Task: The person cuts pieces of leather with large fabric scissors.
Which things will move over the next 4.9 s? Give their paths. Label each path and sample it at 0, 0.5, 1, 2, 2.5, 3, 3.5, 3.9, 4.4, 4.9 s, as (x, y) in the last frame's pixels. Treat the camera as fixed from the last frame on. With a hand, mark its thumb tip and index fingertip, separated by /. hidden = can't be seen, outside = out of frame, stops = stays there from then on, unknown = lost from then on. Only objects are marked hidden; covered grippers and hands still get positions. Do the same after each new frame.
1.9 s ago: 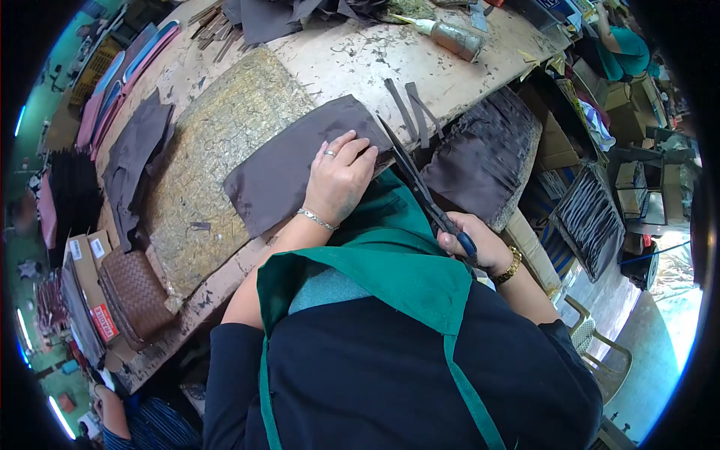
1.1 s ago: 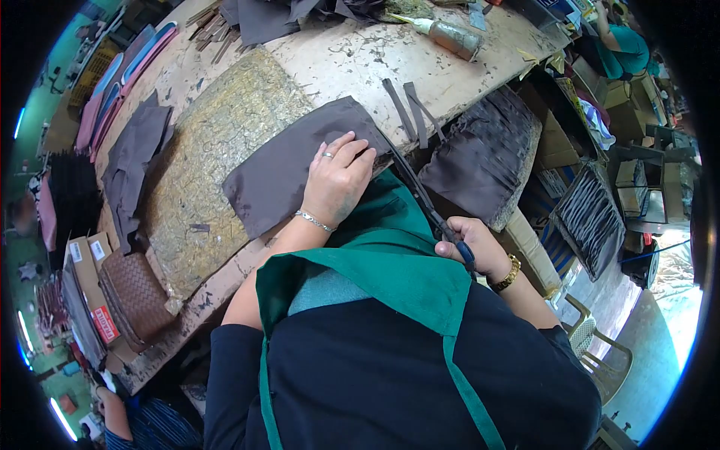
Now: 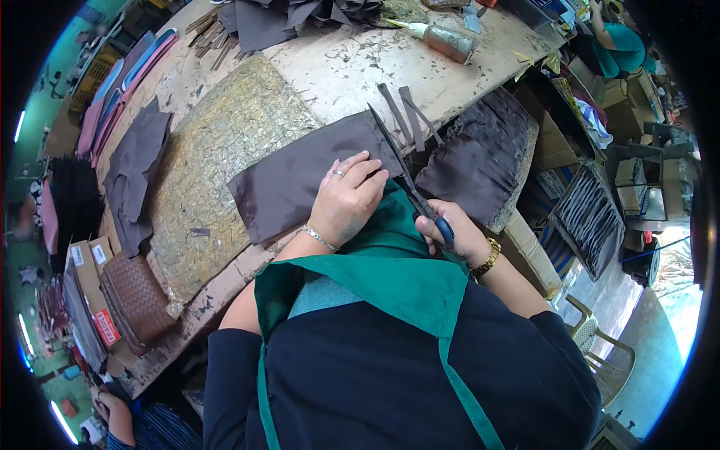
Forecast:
large black scissors with blue handle: (411, 183) (411, 189) (407, 179) (413, 192) (402, 178) (403, 180) (401, 179) (391, 170) (390, 170) (396, 164)
dark brown rectangular leather piece: (309, 174) (311, 173) (277, 115) (283, 139) (284, 139) (284, 139) (285, 138) (286, 138) (286, 138) (298, 150)
left hand: (377, 185)/(384, 174) (376, 180)/(381, 171) (217, 149)/(205, 143) (352, 134)/(354, 128) (353, 137)/(355, 128) (353, 136)/(356, 127) (353, 137)/(357, 128) (353, 140)/(358, 131) (352, 139)/(357, 130) (366, 150)/(369, 143)
right hand: (413, 222)/(423, 230) (409, 223)/(427, 231) (417, 217)/(422, 225) (428, 240)/(436, 244) (405, 218)/(419, 226) (405, 222)/(421, 228) (403, 220)/(421, 229) (389, 197)/(402, 212) (383, 203)/(406, 215) (389, 195)/(407, 209)

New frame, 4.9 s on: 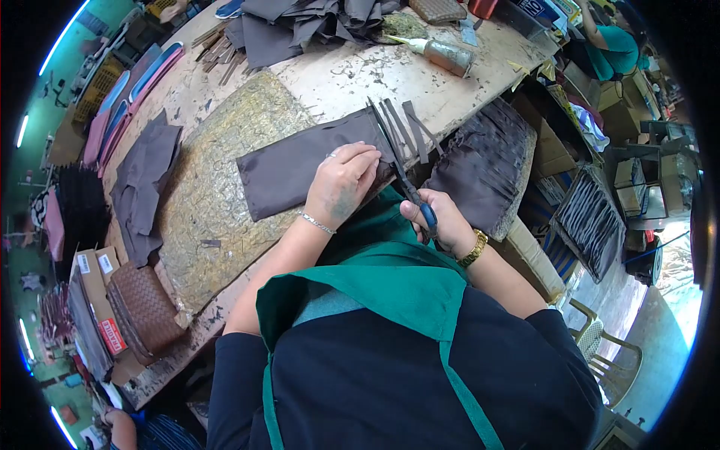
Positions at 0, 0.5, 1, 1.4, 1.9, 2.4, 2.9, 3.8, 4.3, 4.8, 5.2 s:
large black scissors with blue handle: (403, 175) (404, 178) (433, 92) (407, 76) (418, 76) (417, 72) (412, 73) (417, 72) (415, 74) (431, 87) (439, 203)
dark brown rectangular leather piece: (309, 163) (313, 164) (326, 161) (164, 192) (142, 185) stops
dark brown rectangular leather piece: hidden hidden hidden hidden hidden hidden hidden outside (299, 134) (289, 147) (295, 146)
bunch of thin leather offcut strips: (408, 129) (408, 129) (408, 129) (408, 129) (423, 135) (383, 209) hidden hidden hidden hidden hidden
left hand: (374, 163)/(377, 156) (377, 169)/(378, 160) (303, 148)/(293, 139) (145, 169)/(134, 168) (424, 157)/(406, 100) (375, 228)/(356, 234) (283, 335)/(265, 315) (285, 5)/(279, 12) (224, 139)/(217, 145) (338, 158)/(325, 128) (370, 144)/(370, 133)
right hand: (397, 205)/(414, 219) (398, 209)/(417, 221) (430, 137)/(455, 128) (417, 116)/(441, 92) (422, 112)/(447, 97) (421, 113)/(448, 101) (421, 119)/(450, 104) (420, 117)/(448, 104) (421, 118)/(447, 104) (429, 135)/(446, 133) (453, 248)/(456, 251)

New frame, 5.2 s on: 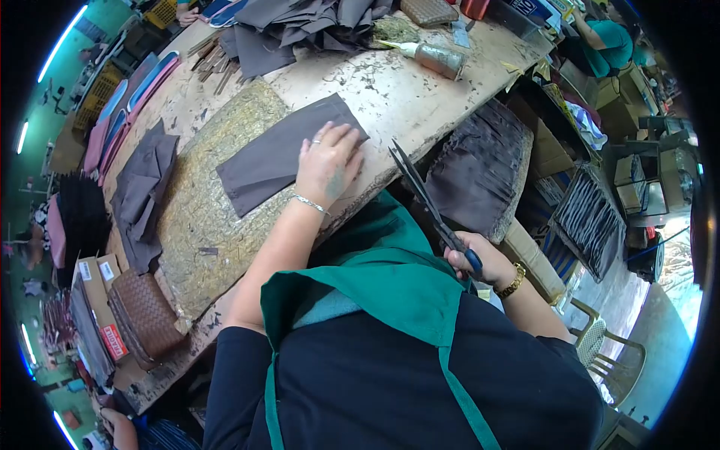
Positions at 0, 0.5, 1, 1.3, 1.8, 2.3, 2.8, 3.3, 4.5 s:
large black scissors with blue handle: (431, 208) (422, 205) (407, 190) (407, 191) (403, 184) (398, 180) (395, 169) (397, 174) (425, 150)
dark brown rectangular leather piece: (287, 155) (299, 152) (300, 154) (300, 154) (300, 154) (300, 153) (303, 152) (304, 150) (224, 147)
left hand: (361, 151)/(361, 140) (365, 158)/(365, 152) (363, 159)/(365, 151) (363, 160)/(365, 153) (362, 160)/(366, 153) (362, 161)/(365, 154) (364, 165)/(368, 158) (364, 165)/(367, 156) (179, 175)/(189, 151)
right hand: (445, 253)/(449, 255) (434, 248)/(441, 254) (411, 224)/(419, 238) (408, 232)/(426, 242) (404, 220)/(417, 237) (394, 216)/(414, 230) (392, 191)/(404, 212) (387, 201)/(408, 217) (421, 199)/(454, 190)

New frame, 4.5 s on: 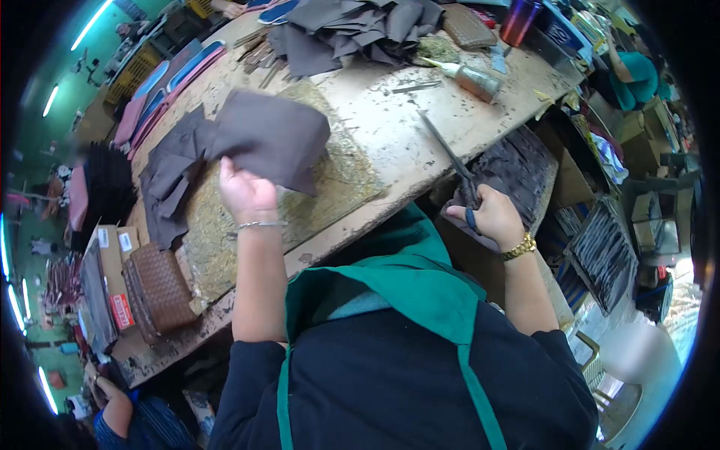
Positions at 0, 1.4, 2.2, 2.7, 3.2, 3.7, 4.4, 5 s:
large black scissors with blue handle: (459, 166) (456, 191) (452, 207) (453, 213) (452, 215) (448, 197) stops
dark brown rectangular leather piece: (270, 137) (347, 159) stops
left hand: (222, 157)/(235, 136) (394, 175)/(403, 163) (408, 176)/(417, 158) stops
right hand: (451, 212)/(481, 207) (462, 235)/(472, 241) (456, 245)/(459, 256) (454, 252)/(463, 263) (450, 253)/(465, 267) (450, 231)/(457, 247) (446, 228)/(455, 245) (445, 225)/(452, 245)

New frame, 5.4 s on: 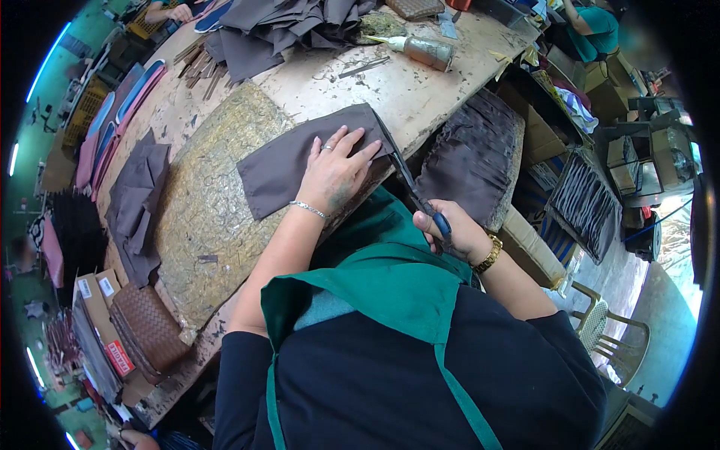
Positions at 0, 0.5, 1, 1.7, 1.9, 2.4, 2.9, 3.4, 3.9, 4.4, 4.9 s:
large black scissors with blue handle: (409, 180) (411, 182) (402, 164) (404, 169) (401, 160) (415, 132) (375, 51) (386, 49) (393, 42) (392, 46) (431, 140)
dark brown rectangular leather piece: (304, 160) (305, 160) (305, 159) (305, 159) (306, 158) (303, 159) (325, 145) (138, 211) stops
dark brown rectangular leather piece: hidden hidden hidden hidden hidden hidden hidden hidden (335, 59) (307, 167) (294, 174)
left hand: (366, 164)/(376, 145) (365, 165)/(377, 145) (365, 167)/(378, 147) (366, 168)/(379, 147) (363, 169)/(379, 148) (350, 149)/(356, 127) (294, 133)/(286, 131) (190, 123)/(171, 115) (327, 78)/(329, 70) (253, 181)/(256, 149) (360, 164)/(356, 147)
right hand: (413, 214)/(425, 229) (407, 215)/(427, 229) (404, 192)/(418, 212) (402, 198)/(419, 215) (398, 182)/(412, 202) (414, 164)/(425, 175) (386, 94)/(410, 81) (389, 92)/(415, 80) (395, 87)/(417, 78) (391, 89)/(418, 81) (443, 180)/(432, 180)

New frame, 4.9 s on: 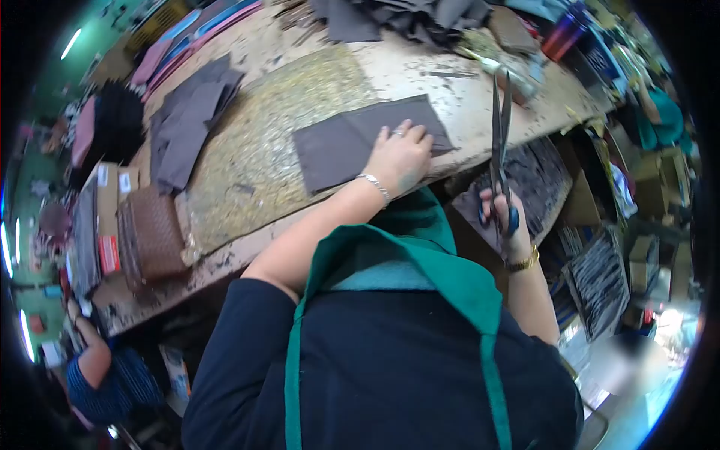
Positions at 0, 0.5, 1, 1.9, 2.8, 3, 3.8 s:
large black scissors with blue handle: (498, 157) (480, 196) (477, 210) (470, 202) (468, 195) (468, 200) (467, 187)
dark brown rectangular leather piece: (362, 141) (364, 139) (370, 139) (374, 140) (378, 140) stops
left hand: (426, 156)/(428, 139) (427, 156)/(432, 139) (427, 157)/(434, 142) (426, 167)/(435, 155) (426, 169)/(436, 158) (426, 169)/(436, 159) (425, 173)/(441, 162)
right hand: (498, 195)/(485, 194) (482, 234)/(477, 241) (481, 252)/(483, 264) (471, 242)/(468, 255) (467, 230)/(470, 246) (462, 235)/(467, 249) (458, 210)/(462, 228)

